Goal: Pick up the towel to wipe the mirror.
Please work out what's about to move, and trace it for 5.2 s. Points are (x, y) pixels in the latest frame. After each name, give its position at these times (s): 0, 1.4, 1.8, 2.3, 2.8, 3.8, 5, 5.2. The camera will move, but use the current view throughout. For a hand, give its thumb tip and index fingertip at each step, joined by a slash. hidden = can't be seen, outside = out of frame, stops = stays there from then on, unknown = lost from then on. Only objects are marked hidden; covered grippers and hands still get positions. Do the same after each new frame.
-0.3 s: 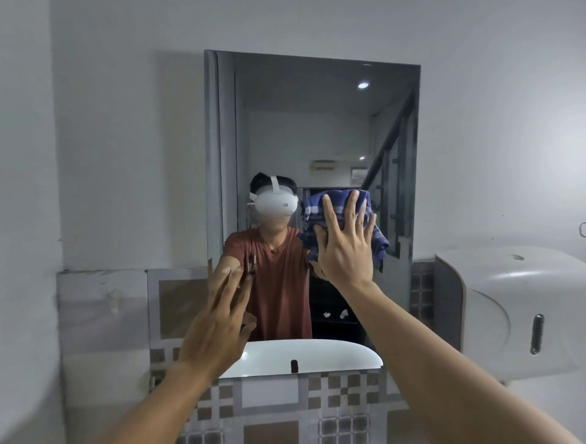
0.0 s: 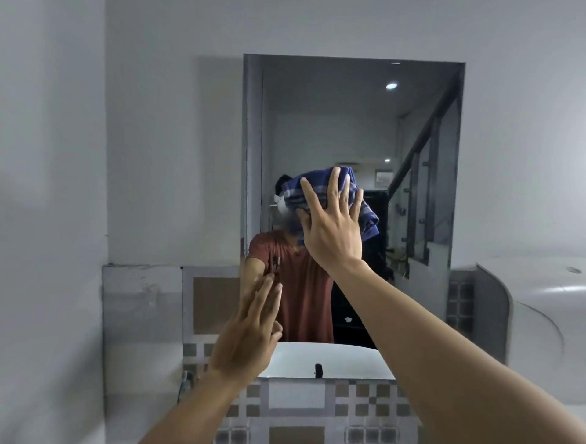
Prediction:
blue plaid towel: (330, 203) (368, 241) (414, 235) (416, 280) (351, 265) (315, 303) (413, 344) (410, 351)
left hand: (278, 334)/(274, 286) (284, 272)/(280, 240) (291, 235)/(292, 197) (287, 220)/(288, 181) (284, 214)/(285, 174) (277, 234)/(276, 200) (278, 260)/(283, 223) (279, 260)/(284, 224)
right hand: (303, 208)/(309, 179) (346, 248)/(344, 217) (392, 236)/(402, 204) (396, 279)/(409, 253) (326, 268)/(330, 239) (300, 323)/(289, 289) (397, 343)/(411, 315) (395, 348)/(409, 321)

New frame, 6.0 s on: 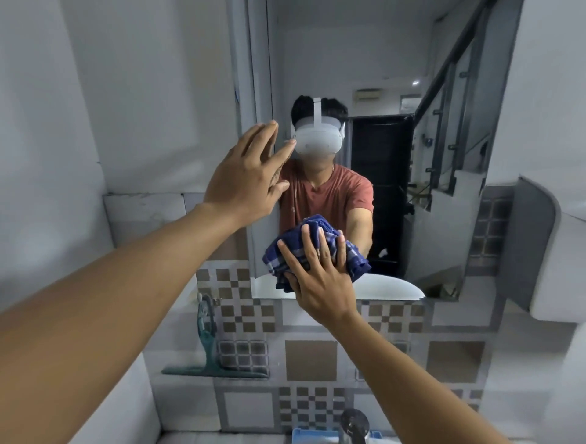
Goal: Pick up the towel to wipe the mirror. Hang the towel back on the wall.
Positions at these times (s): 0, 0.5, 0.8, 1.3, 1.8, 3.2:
blue plaid towel: (314, 252) (282, 275) (268, 316) (240, 325) (182, 304) (140, 233)
left hand: (282, 182)/(285, 138) (281, 184)/(285, 140) (273, 188)/(276, 154) (207, 298)/(232, 284) (178, 259)/(176, 261) (117, 207)/(133, 209)
right hand: (290, 269)/(286, 240) (271, 296)/(247, 274) (263, 333)/(235, 323) (232, 297)/(228, 292) (228, 264)/(202, 259) (136, 210)/(153, 207)

